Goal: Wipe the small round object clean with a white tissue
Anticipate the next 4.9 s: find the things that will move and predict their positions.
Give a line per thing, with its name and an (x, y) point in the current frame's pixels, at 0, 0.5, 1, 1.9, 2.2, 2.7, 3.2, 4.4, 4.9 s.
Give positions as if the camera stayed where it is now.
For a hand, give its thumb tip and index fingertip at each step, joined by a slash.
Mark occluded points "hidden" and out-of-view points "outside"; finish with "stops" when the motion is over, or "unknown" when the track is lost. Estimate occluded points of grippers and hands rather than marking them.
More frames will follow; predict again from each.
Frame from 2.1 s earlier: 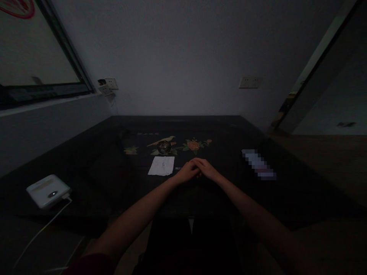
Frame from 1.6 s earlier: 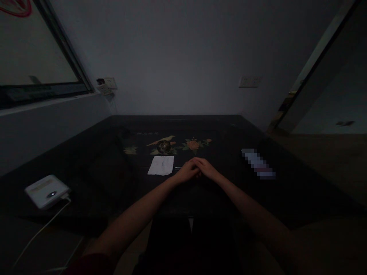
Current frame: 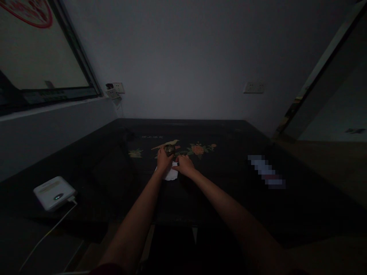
small round glass dish: (169, 150) (169, 150) (171, 150) (195, 161) (195, 161) (195, 162) (195, 162) (195, 158) (194, 158)
white tissue: (171, 173) (171, 172) (175, 171) (215, 161) (212, 162) (212, 160) (211, 162) (215, 161) (216, 158)
left hand: (172, 155)/(166, 146) (174, 155)/(166, 146) (176, 156)/(168, 147) (198, 170)/(194, 155) (198, 171)/(194, 155) (197, 172)/(193, 153) (197, 172)/(191, 159) (188, 149)/(197, 154) (185, 150)/(195, 151)
right hand: (173, 168)/(176, 163) (171, 166)/(175, 161) (180, 164)/(179, 161) (212, 155)/(212, 154) (206, 158)/(205, 155) (209, 156)/(205, 157) (205, 157)/(200, 158) (207, 157)/(205, 156) (204, 158)/(201, 153)

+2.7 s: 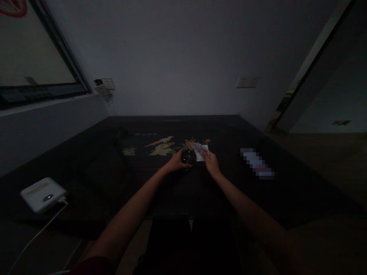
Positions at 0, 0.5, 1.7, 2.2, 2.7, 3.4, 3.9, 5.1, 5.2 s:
white tissue: (201, 153) (199, 155) (203, 154) (201, 151) (201, 150) (191, 160) stops
left hand: (191, 167)/(187, 148) (191, 166)/(185, 154) (181, 145)/(191, 149) (178, 145)/(189, 146) (181, 147)/(190, 148) stops
right hand: (202, 150)/(198, 152) (198, 152)/(193, 152) (200, 151)/(198, 151) (196, 152)/(194, 148) (202, 154)/(198, 141) (196, 164)/(185, 158) stops

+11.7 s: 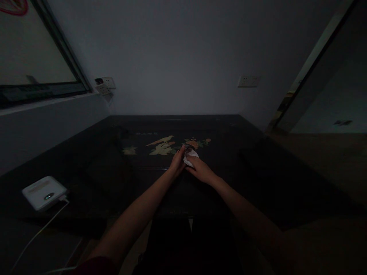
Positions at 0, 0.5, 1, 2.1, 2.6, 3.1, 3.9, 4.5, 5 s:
right hand: (187, 169)/(182, 158) (184, 169)/(181, 158) (192, 164)/(186, 157) (184, 170)/(182, 158) (193, 166)/(184, 158) (193, 162)/(188, 158) (188, 165)/(182, 160) (194, 165)/(186, 157) (193, 164)/(186, 156)

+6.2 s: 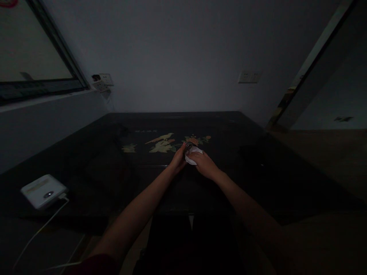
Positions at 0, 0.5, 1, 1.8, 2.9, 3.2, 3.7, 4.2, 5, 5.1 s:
right hand: (197, 163)/(185, 156) (195, 161)/(186, 155) (193, 164)/(184, 158) (197, 162)/(186, 156) (189, 162)/(183, 157) (190, 162)/(185, 161) (194, 160)/(186, 155) stops

